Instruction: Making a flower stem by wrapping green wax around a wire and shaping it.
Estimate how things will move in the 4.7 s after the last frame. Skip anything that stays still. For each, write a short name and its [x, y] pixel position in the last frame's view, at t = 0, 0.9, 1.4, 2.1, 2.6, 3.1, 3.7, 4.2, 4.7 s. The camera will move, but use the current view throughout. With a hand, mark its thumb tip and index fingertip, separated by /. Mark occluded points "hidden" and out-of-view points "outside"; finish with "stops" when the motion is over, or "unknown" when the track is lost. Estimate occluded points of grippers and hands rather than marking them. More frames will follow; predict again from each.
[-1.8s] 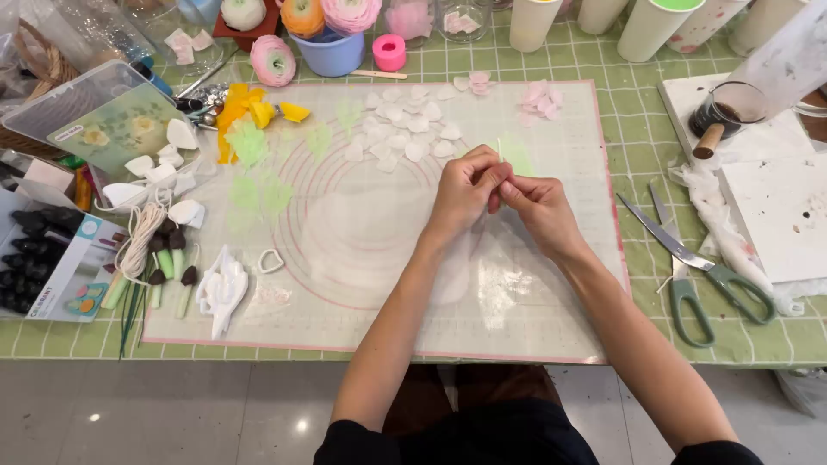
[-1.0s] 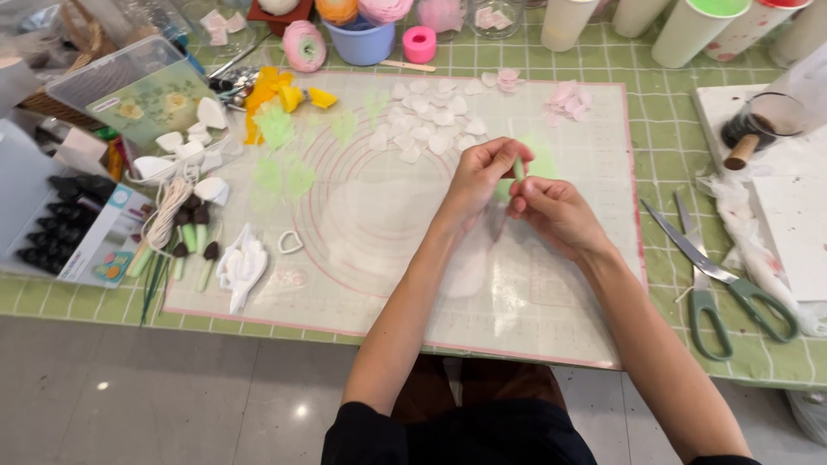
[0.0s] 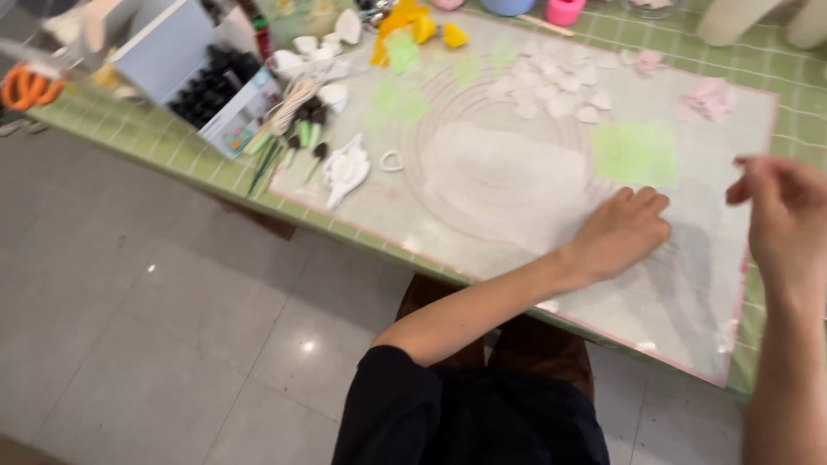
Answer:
left hand: [644, 232]/[642, 233] [624, 290]/[633, 257] [626, 282]/[645, 241] [629, 286]/[640, 241] [618, 311]/[634, 262] [631, 275]/[641, 233] [636, 225]/[654, 188] [617, 307]/[635, 264] [616, 287]/[637, 244]
right hand: [754, 172]/[739, 178] [643, 296]/[640, 267] [646, 284]/[650, 258] [644, 286]/[649, 251] [640, 303]/[649, 272] [637, 284]/[648, 245] [655, 237]/[660, 204] [637, 312]/[645, 277] [639, 284]/[649, 250]

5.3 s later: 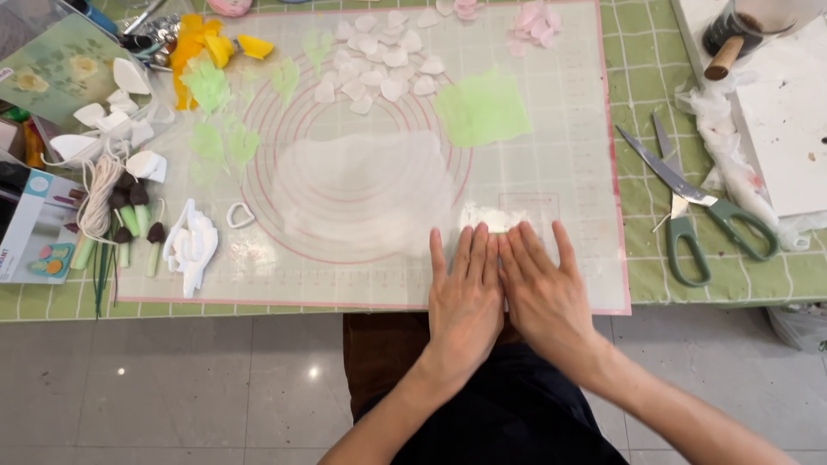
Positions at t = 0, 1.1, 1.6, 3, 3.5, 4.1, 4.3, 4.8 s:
left hand: [492, 282]/[490, 235] [490, 283]/[488, 233] [487, 259]/[485, 211] [497, 269]/[487, 218] [492, 218]/[486, 175] [490, 290]/[489, 235] [493, 281]/[488, 231] [493, 235]/[483, 192]
right hand: [512, 283]/[504, 237] [508, 275]/[501, 234] [511, 255]/[499, 212] [510, 269]/[501, 220] [508, 221]/[497, 177] [511, 280]/[505, 236] [510, 283]/[503, 235] [500, 232]/[496, 194]

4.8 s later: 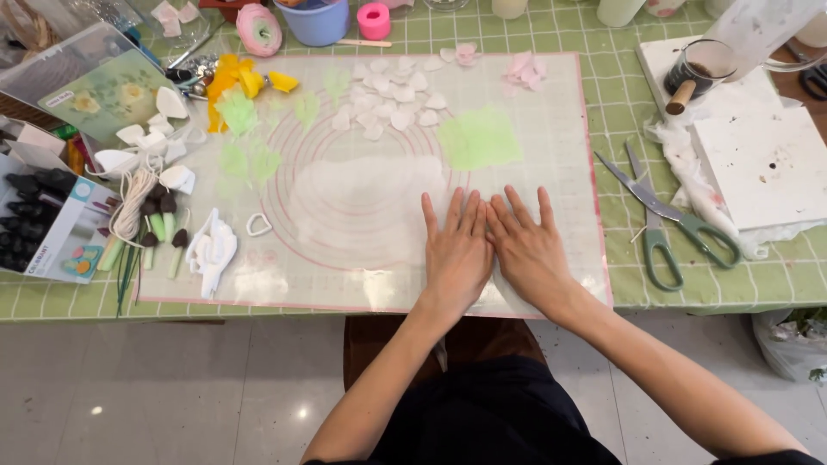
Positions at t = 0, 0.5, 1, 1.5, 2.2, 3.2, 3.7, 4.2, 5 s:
green wax stem on wire: hidden hidden hidden hidden [493, 247] [509, 239] [517, 235] [516, 227] hidden
left hand: [487, 239]/[479, 200] [486, 292]/[484, 244] [486, 256]/[478, 215] [486, 282]/[481, 234] [489, 296]/[484, 247] [488, 293]/[485, 246] [511, 291]/[507, 246] [502, 231]/[509, 226] [495, 240]/[492, 201]
right hand: [494, 237]/[490, 203] [497, 282]/[497, 248] [494, 254]/[488, 218] [500, 279]/[493, 239] [499, 289]/[495, 252] [500, 290]/[499, 254] [546, 266]/[537, 235] [569, 230]/[562, 198] [509, 237]/[502, 202]

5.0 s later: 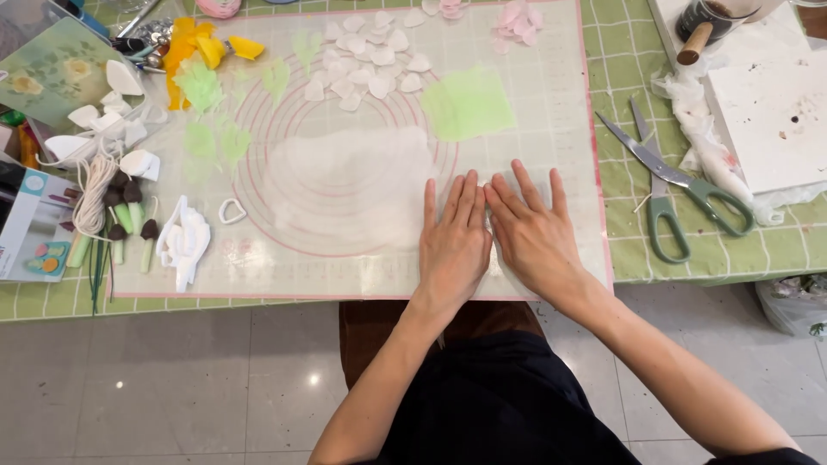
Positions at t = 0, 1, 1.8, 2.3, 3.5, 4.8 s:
translucent silicone mat with pink markings: [367, 142] [367, 142] [367, 142] [367, 142] [367, 142] [379, 154]
left hand: [484, 229]/[480, 186] [482, 249]/[478, 206] [484, 258]/[477, 212] [485, 261]/[478, 214] [484, 265]/[476, 217] [491, 202]/[483, 181]
right hand: [499, 224]/[491, 186] [496, 245]/[490, 205] [498, 251]/[492, 209] [499, 254]/[493, 212] [493, 261]/[489, 222] [570, 2]/[588, 1]

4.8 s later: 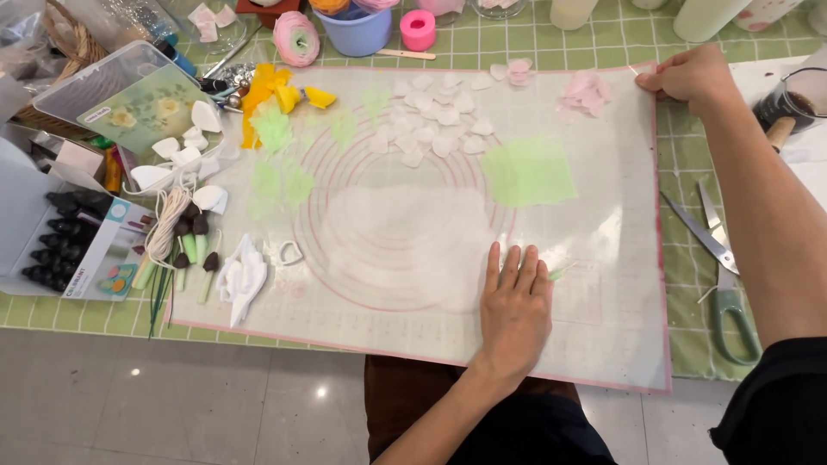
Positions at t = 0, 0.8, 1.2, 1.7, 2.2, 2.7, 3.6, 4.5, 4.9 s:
green wax stem on wire: [553, 275] [561, 273] [571, 278] [540, 254] [546, 261] hidden hidden [540, 267] [536, 252]
translucent silicone mat with pink markings: [428, 205] [432, 202] [444, 193] [429, 183] stops
left hand: [545, 284]/[539, 261] [547, 284]/[545, 258] [554, 289]/[553, 259] [517, 253]/[535, 217] [523, 298]/[562, 244] [552, 291]/[563, 248] [554, 265]/[560, 227] [533, 316]/[547, 279] [552, 304]/[565, 258]
right hand: [639, 80]/[657, 81] [640, 66]/[654, 67] [647, 73]/[672, 72] [610, 240]/[603, 217] [557, 292]/[557, 263] [562, 298]/[563, 267] [567, 276]/[566, 235] [565, 323]/[563, 282] [610, 300]/[607, 268]

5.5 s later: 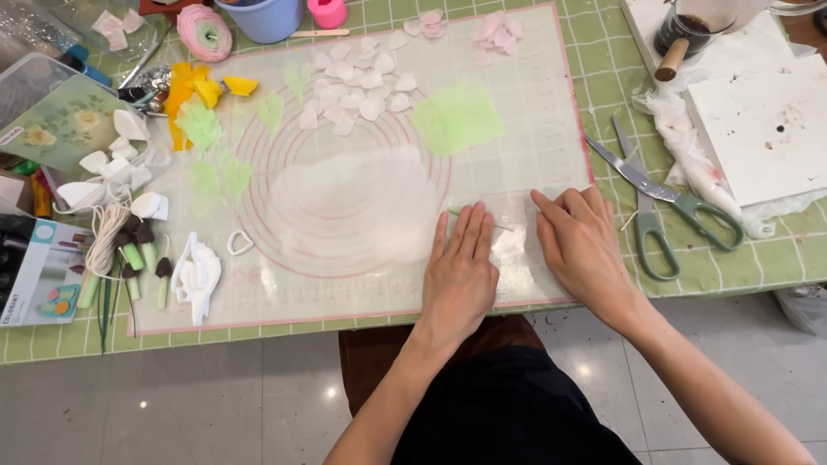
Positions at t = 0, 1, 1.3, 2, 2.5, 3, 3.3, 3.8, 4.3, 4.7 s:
green wax stem on wire: [461, 214] [466, 211] [466, 209] [463, 213] [480, 225] [480, 292] [502, 308] [478, 322] [483, 313] [465, 308]
left hand: [487, 261]/[484, 215] [495, 261]/[489, 211] [493, 254]/[487, 205] [491, 259]/[485, 211] [470, 225]/[479, 222] [472, 277]/[486, 266] [479, 326]/[504, 326] [477, 351]/[485, 338] [481, 353]/[487, 322] [457, 297]/[467, 295]
right hand: [540, 221]/[533, 194] [540, 233]/[547, 198] [538, 232]/[544, 197] [537, 235]/[543, 200] [541, 234]/[539, 197] [492, 287]/[477, 269] [505, 311]/[507, 303] [501, 300]/[472, 307] [491, 302]/[466, 278] [480, 288]/[459, 276]

